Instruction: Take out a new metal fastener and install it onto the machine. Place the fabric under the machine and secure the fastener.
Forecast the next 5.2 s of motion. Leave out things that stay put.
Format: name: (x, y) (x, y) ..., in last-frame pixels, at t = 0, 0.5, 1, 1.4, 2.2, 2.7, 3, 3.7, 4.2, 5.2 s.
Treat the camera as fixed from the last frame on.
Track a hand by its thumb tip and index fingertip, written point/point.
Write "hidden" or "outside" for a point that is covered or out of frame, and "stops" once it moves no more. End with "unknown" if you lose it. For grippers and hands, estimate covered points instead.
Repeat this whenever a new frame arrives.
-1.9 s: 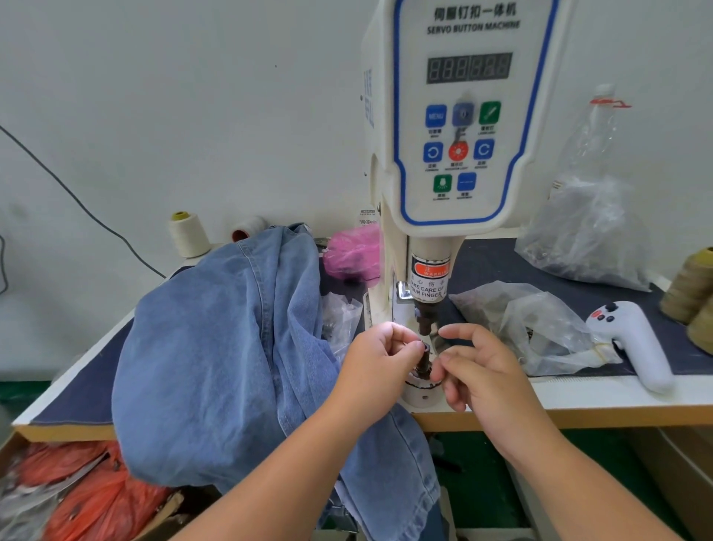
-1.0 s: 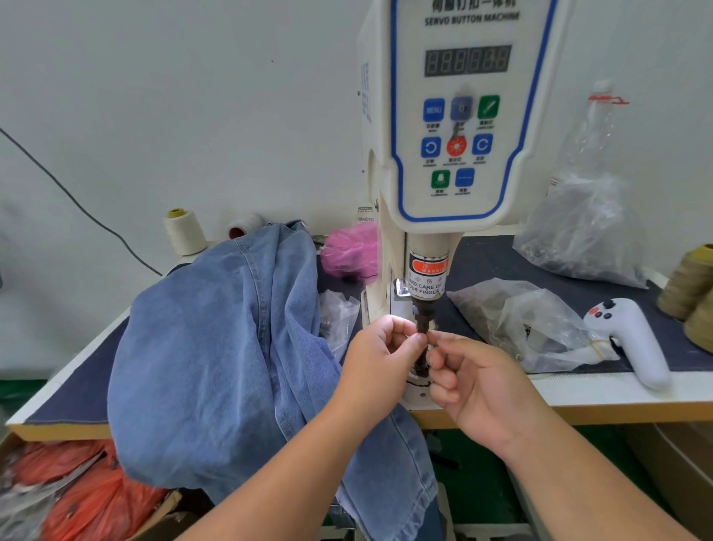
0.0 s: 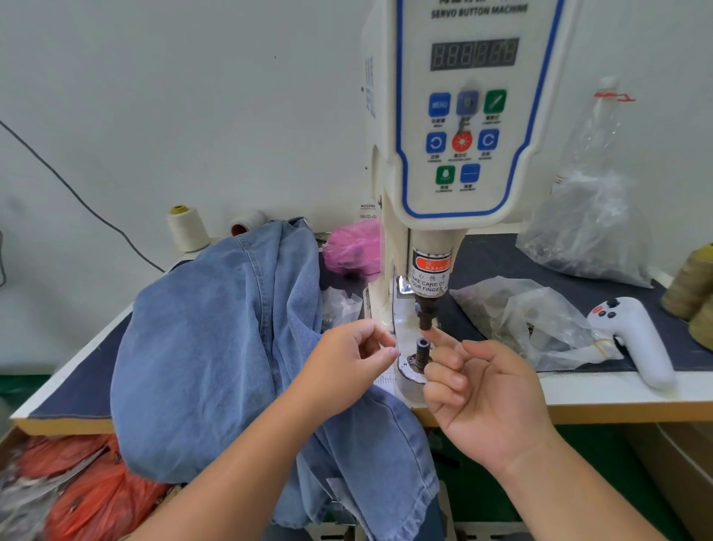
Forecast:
left hand: (397, 349)/(395, 355) (381, 418)/(389, 400) (365, 345)/(363, 357) (354, 327)/(353, 343) (323, 302)/(329, 312) (428, 340)/(433, 324) (412, 374)/(434, 361) (414, 376)/(412, 366) (406, 359)/(381, 367) (405, 331)/(401, 349)
right hand: (468, 358)/(420, 320) (447, 350)/(419, 330) (448, 349)/(418, 331) (451, 350)/(421, 333) (399, 434)/(397, 440) (455, 399)/(452, 413) (451, 411)/(453, 417) (430, 399)/(421, 398) (443, 393)/(431, 396) (448, 349)/(453, 363)

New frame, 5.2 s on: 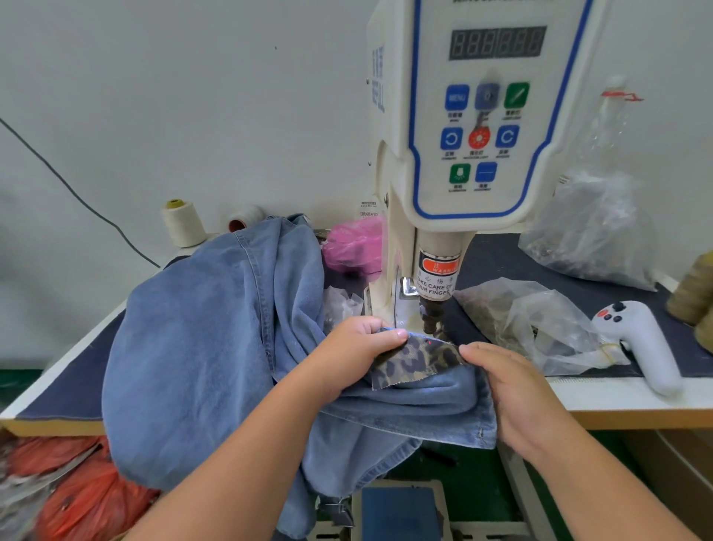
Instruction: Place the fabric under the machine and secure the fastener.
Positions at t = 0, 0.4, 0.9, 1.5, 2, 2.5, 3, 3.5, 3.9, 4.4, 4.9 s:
left hand: (408, 333)/(404, 352) (403, 338)/(407, 351) (404, 334)/(411, 349) (401, 335)/(404, 349) (402, 336)/(407, 349) (400, 336)/(406, 348) (401, 335)/(393, 346) (396, 325)/(397, 338) (400, 328)/(399, 345) (396, 342)/(401, 349) (397, 339)/(398, 350)
right hand: (452, 353)/(458, 368) (455, 350)/(458, 364) (455, 350)/(442, 360) (456, 351)/(444, 364) (454, 352)/(450, 368) stops

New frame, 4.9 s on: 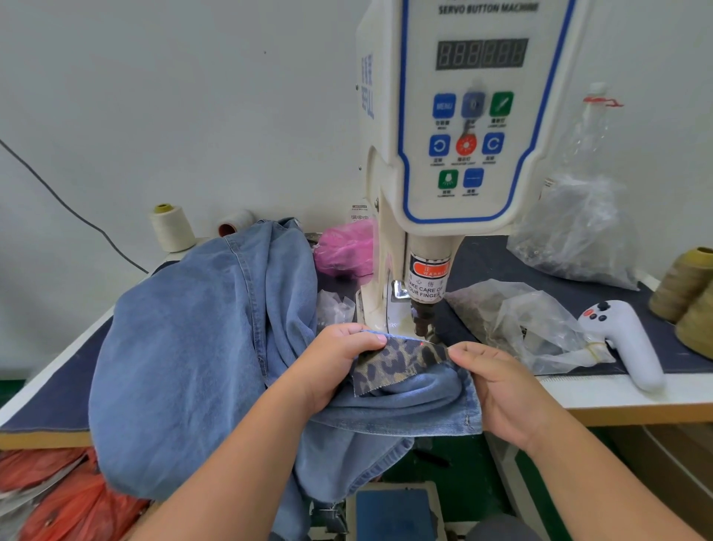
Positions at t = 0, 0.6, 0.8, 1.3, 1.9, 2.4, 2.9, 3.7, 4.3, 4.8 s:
left hand: (390, 341)/(390, 352) (388, 342)/(389, 353) (387, 344)/(387, 353) (379, 343)/(376, 351) (377, 345)/(373, 349) stops

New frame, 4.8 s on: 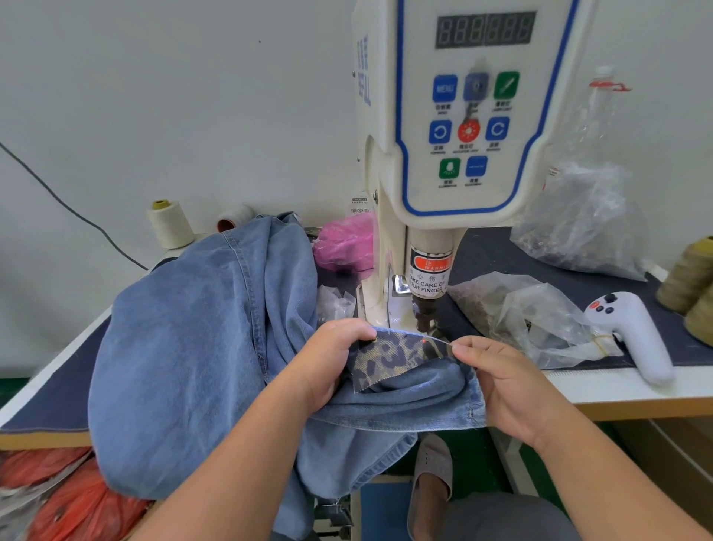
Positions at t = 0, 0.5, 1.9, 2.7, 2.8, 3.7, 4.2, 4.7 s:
blue denim garment with leopard-print patch: (239, 358) (239, 357) (240, 358) (240, 358) (240, 358) (240, 359) (238, 360) (216, 352)
small metal fastener: hidden hidden hidden hidden hidden (421, 341) (422, 346) (345, 389)
left hand: (376, 336)/(373, 343) (375, 337)/(376, 339) (373, 337)/(375, 342) (373, 337)/(376, 341) (373, 338)/(376, 340) (374, 336)/(373, 342) (375, 328)/(366, 344) (325, 327)/(301, 337)
right hand: (450, 352)/(447, 361) (448, 352)/(444, 360) (448, 351)/(441, 360) (448, 352)/(441, 359) (448, 352)/(441, 360) (449, 352)/(446, 361) (442, 379)/(445, 368) (352, 447)/(370, 463)

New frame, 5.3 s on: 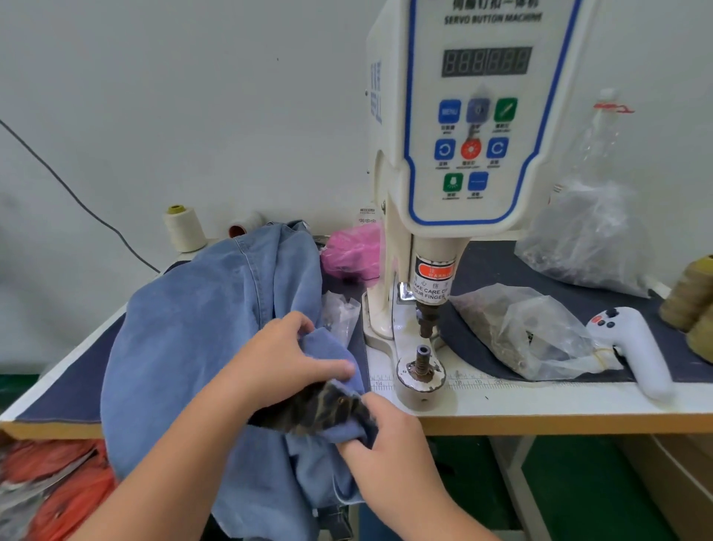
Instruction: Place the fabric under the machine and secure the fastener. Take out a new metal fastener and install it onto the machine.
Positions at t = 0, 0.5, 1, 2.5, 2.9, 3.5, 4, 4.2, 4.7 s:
blue denim garment with leopard-print patch: (226, 357) (229, 361) (228, 352) (241, 320) stops
left hand: (352, 367)/(321, 331) (344, 380)/(350, 371) (367, 426)/(337, 416) (355, 279)/(353, 279) (346, 288)/(338, 279) (320, 277)/(340, 245) (322, 281)/(334, 276) (343, 273)/(349, 260) (319, 318)/(330, 329)
right hand: (345, 433)/(353, 433) (328, 468)/(321, 468) (295, 462)/(298, 432) (463, 348)/(466, 354) stops

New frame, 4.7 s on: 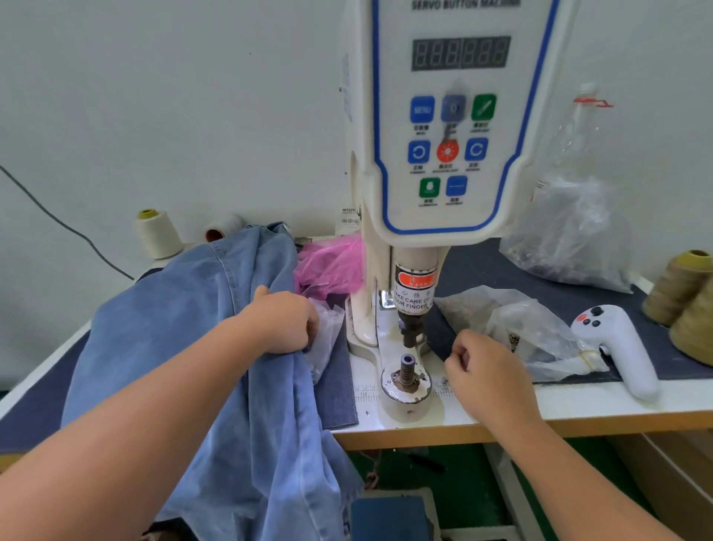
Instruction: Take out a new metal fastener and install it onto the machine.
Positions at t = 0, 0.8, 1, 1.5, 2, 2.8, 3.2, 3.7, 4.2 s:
small clear plastic bag: (325, 335) (327, 334) (326, 330) (336, 334) (332, 337) (329, 335) (331, 319) stops
left hand: (300, 327)/(312, 337) (307, 337)/(307, 343) (303, 316)/(302, 327) (329, 299)/(331, 308) (293, 358)/(308, 370) (300, 371)/(292, 379) (355, 342)/(343, 352) (391, 345)/(392, 356) (398, 349)/(399, 346)

